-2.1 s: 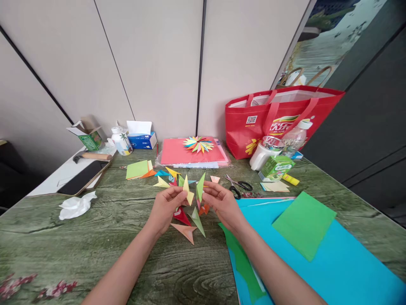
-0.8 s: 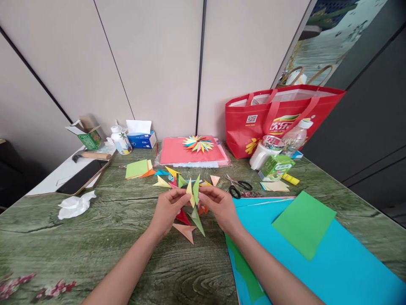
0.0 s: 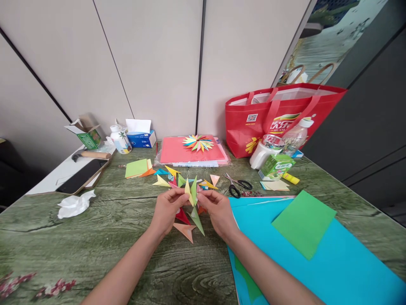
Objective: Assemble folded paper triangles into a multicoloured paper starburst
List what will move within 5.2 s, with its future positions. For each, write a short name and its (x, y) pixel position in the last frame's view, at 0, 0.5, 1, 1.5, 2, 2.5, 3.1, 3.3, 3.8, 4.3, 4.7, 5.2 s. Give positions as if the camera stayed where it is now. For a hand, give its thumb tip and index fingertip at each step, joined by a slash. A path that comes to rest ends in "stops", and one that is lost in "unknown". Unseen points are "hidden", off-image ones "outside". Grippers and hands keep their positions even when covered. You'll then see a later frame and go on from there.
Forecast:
right hand: (199, 196)/(199, 196) (197, 198)/(196, 195) (195, 200)/(195, 198) (195, 199)/(195, 199) (194, 200)/(194, 200) (195, 200)/(195, 199) (194, 201)/(195, 197) (194, 203)/(196, 197) stops

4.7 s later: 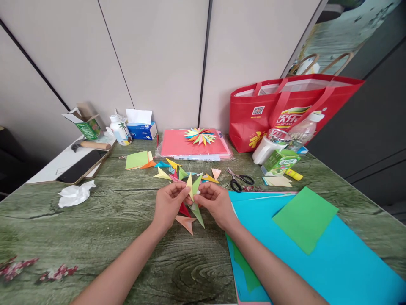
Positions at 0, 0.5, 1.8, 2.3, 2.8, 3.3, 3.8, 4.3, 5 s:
pale yellow folded paper triangle: (190, 184) (189, 185) (183, 186) (184, 185) (182, 189) (185, 207) (180, 184) (184, 185) (185, 190)
light green folded paper triangle: (196, 186) (196, 186) (191, 186) (192, 184) (191, 186) (196, 208) (186, 181) (191, 186) (192, 193)
left hand: (192, 188)/(191, 190) (196, 190)/(194, 189) (193, 191)/(190, 190) (195, 191)/(193, 194) (194, 192)/(187, 200) (192, 200)/(200, 201) (193, 192)/(192, 187) (193, 191)/(192, 193) (194, 194)/(189, 201)
right hand: (194, 197)/(199, 192) (194, 198)/(195, 194) (192, 198)/(198, 202) (191, 196)/(194, 200) (190, 201)/(197, 207) (205, 196)/(199, 190) (202, 193)/(197, 188) (198, 197)/(195, 192) (196, 200)/(192, 202)

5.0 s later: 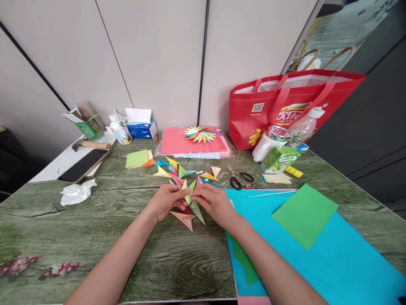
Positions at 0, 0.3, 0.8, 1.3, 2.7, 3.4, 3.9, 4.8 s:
right hand: (195, 198)/(191, 199) (193, 199)/(191, 202) (193, 201)/(191, 202) (193, 199)/(190, 202) (193, 197)/(190, 200) (194, 200)/(190, 202) (196, 198)/(193, 202) (202, 183)/(201, 180)

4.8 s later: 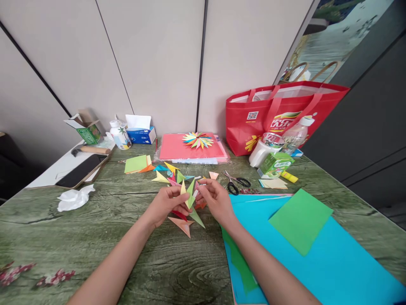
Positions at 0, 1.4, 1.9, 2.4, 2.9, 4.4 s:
pale yellow folded paper triangle: (183, 190) (167, 175) (169, 176) (172, 178) (180, 183) (183, 188)
light green folded paper triangle: (190, 191) (175, 176) (178, 178) (180, 180) (188, 187) (190, 190)
orange folded paper triangle: (200, 204) (200, 204) (203, 205) (205, 206) (201, 187) (196, 190)
left hand: (191, 196)/(191, 199) (175, 179)/(177, 182) (178, 181)/(179, 185) (180, 183)/(180, 187) (188, 190)/(188, 193) (192, 193)/(192, 196)
right hand: (199, 188)/(199, 186) (212, 260)/(196, 261) (196, 204)/(202, 208) (203, 207)/(207, 206) (203, 189)/(201, 182) (197, 194)/(195, 188)

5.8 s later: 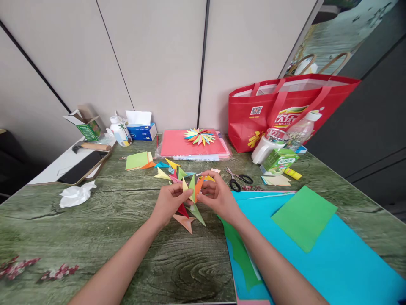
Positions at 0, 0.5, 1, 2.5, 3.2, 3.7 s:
right hand: (198, 197)/(202, 175) (199, 198)/(196, 188) (198, 199)/(197, 185) (196, 203)/(197, 188) (197, 203)/(198, 189) (196, 203)/(196, 185)

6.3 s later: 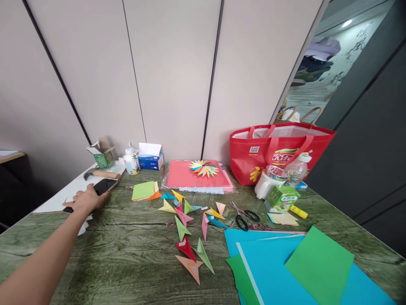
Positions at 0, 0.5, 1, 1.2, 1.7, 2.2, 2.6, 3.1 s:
pale yellow folded paper triangle: hidden hidden hidden (191, 220) (181, 223) (183, 222) stops
light green folded paper triangle: hidden hidden hidden (199, 218) (187, 219) (190, 220) stops
orange folded paper triangle: hidden hidden hidden (206, 219) (194, 220) (196, 222) stops
left hand: (110, 187)/(93, 186) (135, 188)/(131, 176) (194, 229)/(205, 223) (198, 230)/(206, 226) (195, 226)/(195, 231) (197, 226)/(198, 229) (199, 229)/(198, 235) (198, 228)/(197, 236)

